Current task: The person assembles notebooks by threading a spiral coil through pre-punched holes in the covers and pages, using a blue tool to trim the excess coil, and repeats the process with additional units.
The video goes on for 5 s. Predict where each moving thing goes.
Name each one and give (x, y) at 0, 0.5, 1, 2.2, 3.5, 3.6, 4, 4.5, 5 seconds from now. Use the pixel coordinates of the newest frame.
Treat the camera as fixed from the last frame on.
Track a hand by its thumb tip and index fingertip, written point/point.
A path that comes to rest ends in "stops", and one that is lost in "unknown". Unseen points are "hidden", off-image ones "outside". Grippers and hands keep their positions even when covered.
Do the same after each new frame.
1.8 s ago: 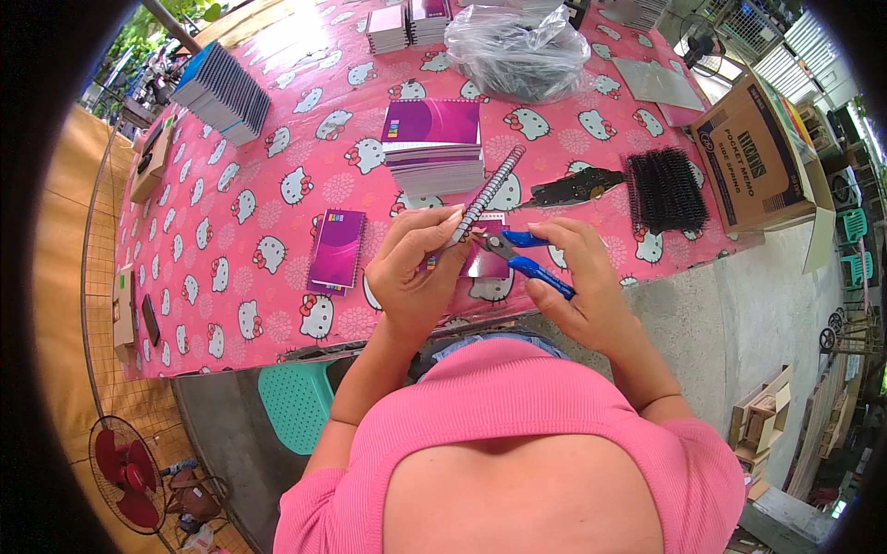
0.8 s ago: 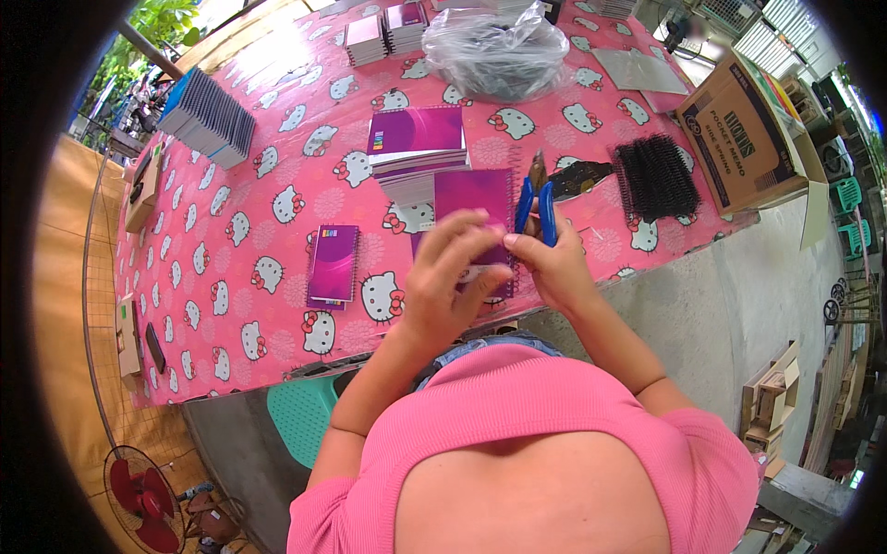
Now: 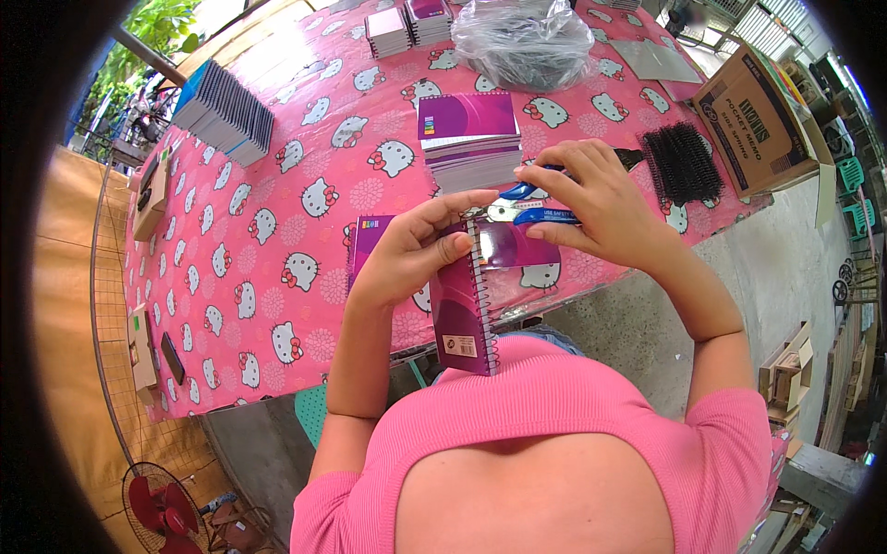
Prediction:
blue-handled cutting pliers: (524, 206) (525, 218) (539, 223) (530, 239) (635, 211) stops
purple spiral notebook: (463, 301) (468, 301) (473, 302) (468, 295) hidden hidden (384, 251) stops
black spiral coil: hidden hidden hidden hidden hidden (648, 157) (632, 159) (582, 189) (575, 211)
left hand: (476, 237)/(488, 194) (483, 239)/(491, 198) (487, 248)/(491, 203) (485, 244)/(480, 210) outside (527, 6)/(504, 11) (516, 217)/(505, 211) (509, 205)/(504, 204) (517, 205)/(509, 199)
right hand: (535, 235)/(526, 172) (542, 245)/(545, 191) (554, 239)/(554, 184) (536, 241)/(549, 241) (631, 175)/(642, 159) (644, 163)/(653, 152) (634, 160)/(641, 159) (600, 187)/(598, 177) (577, 213)/(576, 202)

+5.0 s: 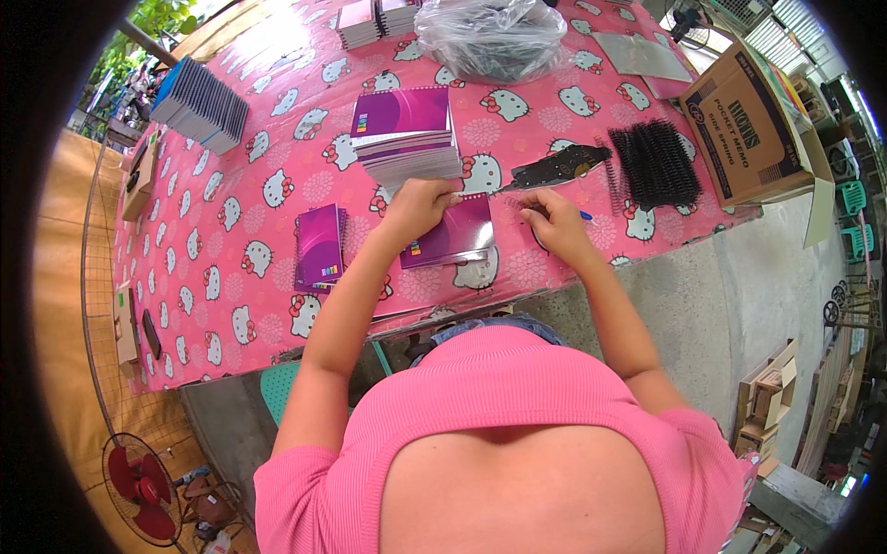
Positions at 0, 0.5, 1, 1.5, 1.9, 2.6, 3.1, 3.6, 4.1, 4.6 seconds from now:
purple spiral notebook: (449, 231) (449, 224) (442, 226) (451, 219) (443, 216) (435, 219) (441, 214) (444, 214) (430, 210) (435, 216)
black spiral coil: (521, 211) (514, 209) (506, 207) (466, 210) (460, 204) (461, 208) (447, 209) (450, 207) (437, 202) (435, 204)
left hand: (459, 202)/(452, 196) (463, 214)/(460, 203) (467, 216)/(458, 204) (459, 220)/(453, 205) (458, 214)/(452, 202) (455, 222)/(445, 210) (456, 218)/(445, 174) (455, 220)/(444, 169) (433, 216)/(423, 188) (427, 217)/(423, 193)
right hand: (523, 213)/(523, 201) (481, 269)/(486, 198) (497, 210)/(496, 198) (471, 214)/(478, 199) (468, 208)/(475, 192) (476, 209)/(490, 200) (469, 238)/(478, 223) (465, 236)/(474, 219) (452, 230)/(460, 210) (447, 228)/(459, 208)

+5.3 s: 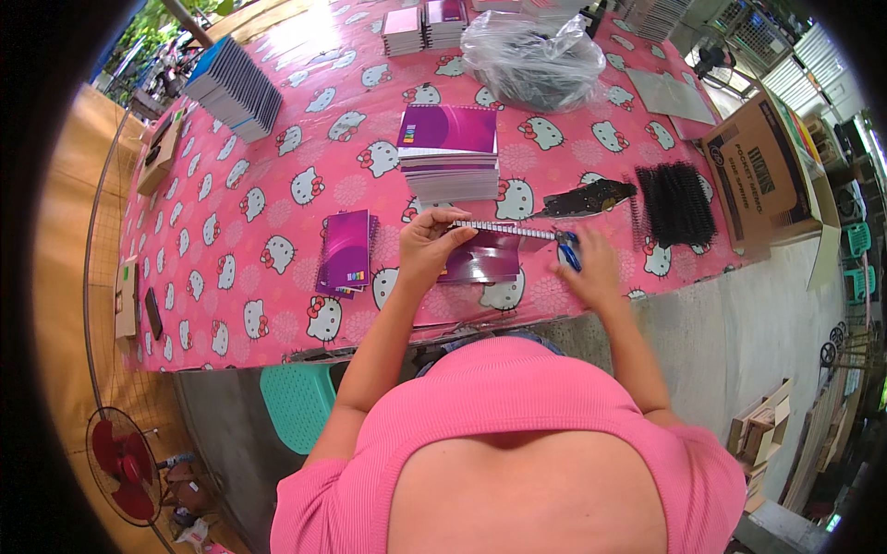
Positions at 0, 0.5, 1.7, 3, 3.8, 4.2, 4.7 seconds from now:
blue-handled cutting pliers: (567, 249) (538, 263) (545, 229) (549, 233) (575, 244) stops
purple spiral notebook: (492, 238) (502, 227) (484, 248) (486, 248) (466, 256) (339, 265) (335, 257)
black spiral coil: (504, 230) (518, 216) (505, 249) (503, 255) (489, 265) (346, 265) hidden
left hand: (470, 230)/(462, 214) (499, 236)/(492, 227) (501, 256)/(506, 228) (501, 255)/(507, 228) (450, 304)/(483, 282) (324, 260)/(337, 239) (453, 240)/(458, 233)
right hand: (565, 249)/(583, 223) (532, 281)/(546, 243) (540, 240)/(542, 216) (539, 243)/(554, 232) (461, 213)/(465, 212) (464, 214)/(477, 209) outside

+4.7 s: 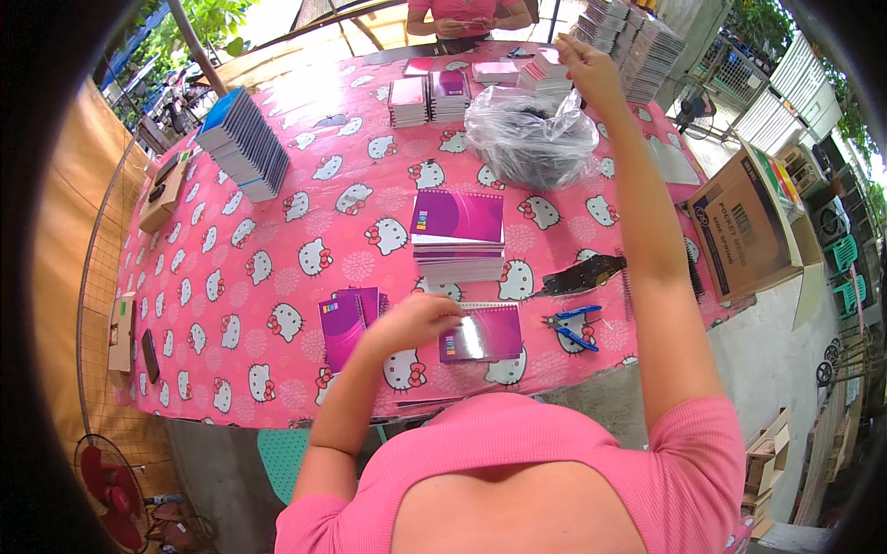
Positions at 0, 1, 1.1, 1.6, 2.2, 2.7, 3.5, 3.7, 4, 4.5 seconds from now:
black spiral coil: hidden (589, 285) (574, 290) (540, 325) (520, 321) (507, 322) (500, 323) (502, 322) (494, 324) (485, 323)
left hand: (455, 323)/(459, 316) (497, 325)/(495, 314) (496, 325)/(495, 314) (503, 330)/(495, 316) (500, 329)/(494, 314) (501, 330)/(495, 315) (502, 332)/(496, 311) (501, 333)/(494, 299) (498, 335)/(490, 285) (490, 331)/(481, 276)
right hand: (556, 42)/(558, 36) (601, 280)/(604, 270) (590, 287)/(592, 273) (535, 327)/(530, 315) (518, 326)/(522, 314) (511, 323)/(522, 317) (515, 344)/(516, 323) (513, 342)/(517, 324) (504, 349)/(511, 330) (495, 350)/(506, 334)

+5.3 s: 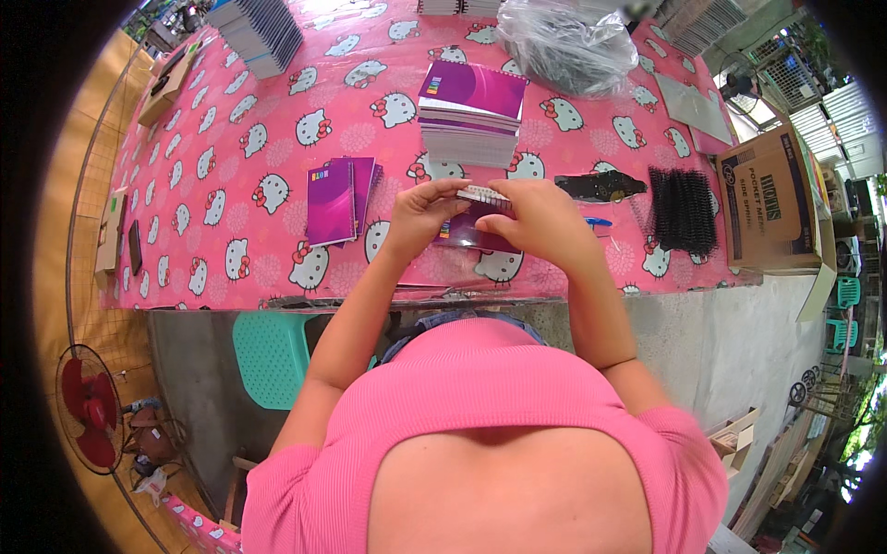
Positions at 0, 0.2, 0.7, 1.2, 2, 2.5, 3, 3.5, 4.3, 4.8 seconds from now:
blue-handled cutting pliers: (596, 223) (596, 223) (594, 233) (593, 243) (534, 271) (558, 215) (556, 214) (556, 214) (558, 213) (555, 224)
purple spiral notebook: (478, 205) (477, 206) (485, 206) (515, 206) (509, 195) (489, 210) stops
black spiral coil: (485, 194) (480, 195) (493, 197) (520, 190) (532, 199) (510, 222) stops
left hand: (465, 202)/(470, 178) (465, 202)/(471, 178) (465, 200)/(468, 181) (484, 184)/(482, 168) (500, 223)/(501, 219) (477, 281)/(509, 231) (471, 263)/(509, 231) (471, 264)/(510, 231) (472, 261)/(511, 231) (478, 258)/(508, 228)
right hand: (484, 228)/(500, 205) (480, 229)/(491, 205) (525, 197)/(541, 167) (583, 251)/(600, 227) (548, 267)/(519, 265) (550, 225)/(559, 203) (545, 227)/(561, 208) (542, 225)/(565, 216) (546, 224)/(571, 208) (544, 230)/(565, 235)

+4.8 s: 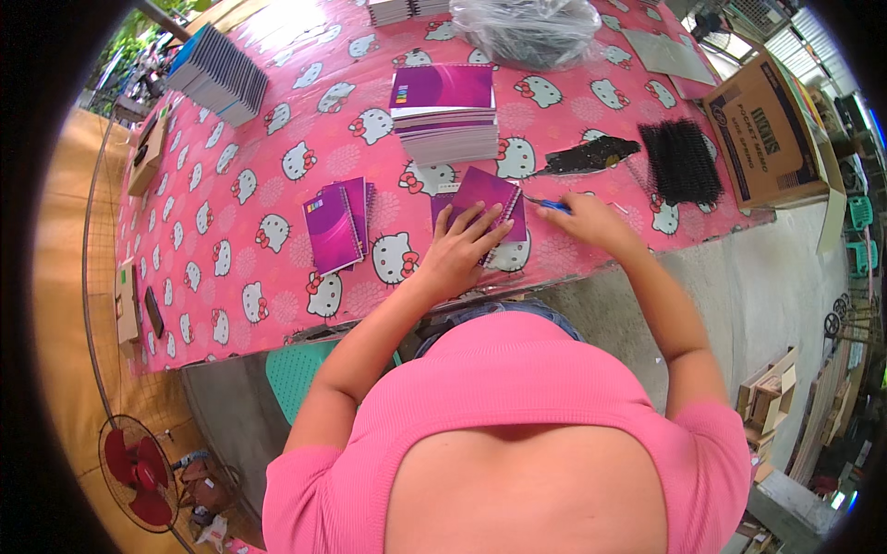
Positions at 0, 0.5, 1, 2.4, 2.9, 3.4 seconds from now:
blue-handled cutting pliers: (549, 205) (572, 229) stops
purple spiral notebook: (484, 205) (321, 234) (328, 231) stops
purple notebook with punched holes: (516, 226) (516, 226) (485, 210) (486, 214) (486, 209) (480, 207)
black spiral coil: hidden hidden hidden (544, 218) (527, 208) (513, 202)
left hand: (484, 254)/(505, 218) (305, 251)/(298, 247) (459, 201)/(456, 187) (506, 216)/(497, 205) (508, 212)/(499, 197) (501, 211)/(496, 196)
right hand: (543, 212)/(565, 212) (573, 164)/(586, 144) outside (539, 219)/(532, 206) (528, 211)/(533, 198) (515, 208)/(525, 196)

